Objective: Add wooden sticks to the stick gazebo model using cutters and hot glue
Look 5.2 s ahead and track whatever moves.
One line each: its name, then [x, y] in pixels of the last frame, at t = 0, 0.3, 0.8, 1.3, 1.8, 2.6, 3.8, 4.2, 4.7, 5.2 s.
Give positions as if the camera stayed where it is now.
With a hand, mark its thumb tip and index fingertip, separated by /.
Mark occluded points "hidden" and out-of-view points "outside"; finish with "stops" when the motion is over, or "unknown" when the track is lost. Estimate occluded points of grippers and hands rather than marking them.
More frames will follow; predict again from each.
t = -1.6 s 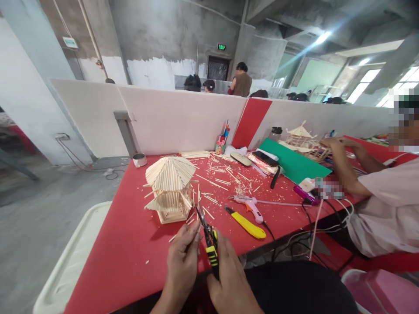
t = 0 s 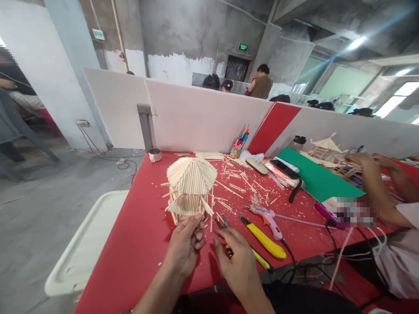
black and yellow cutters: [232, 235] [232, 235] [232, 235] [232, 235] [232, 242] [234, 248] hidden [231, 231] stops
thin wooden stick: [200, 217] [200, 214] [200, 211] [202, 214] [215, 226] hidden [216, 232] [205, 223] [202, 213] [202, 209]
left hand: [203, 214]/[201, 221] [203, 214]/[200, 220] [198, 210]/[197, 216] [204, 217]/[199, 222] [219, 235]/[214, 238] unknown
right hand: [218, 240]/[214, 232] [218, 239]/[213, 232] [219, 243]/[213, 238] [221, 245]/[214, 239] [238, 261]/[239, 239] [235, 281]/[239, 238] unknown

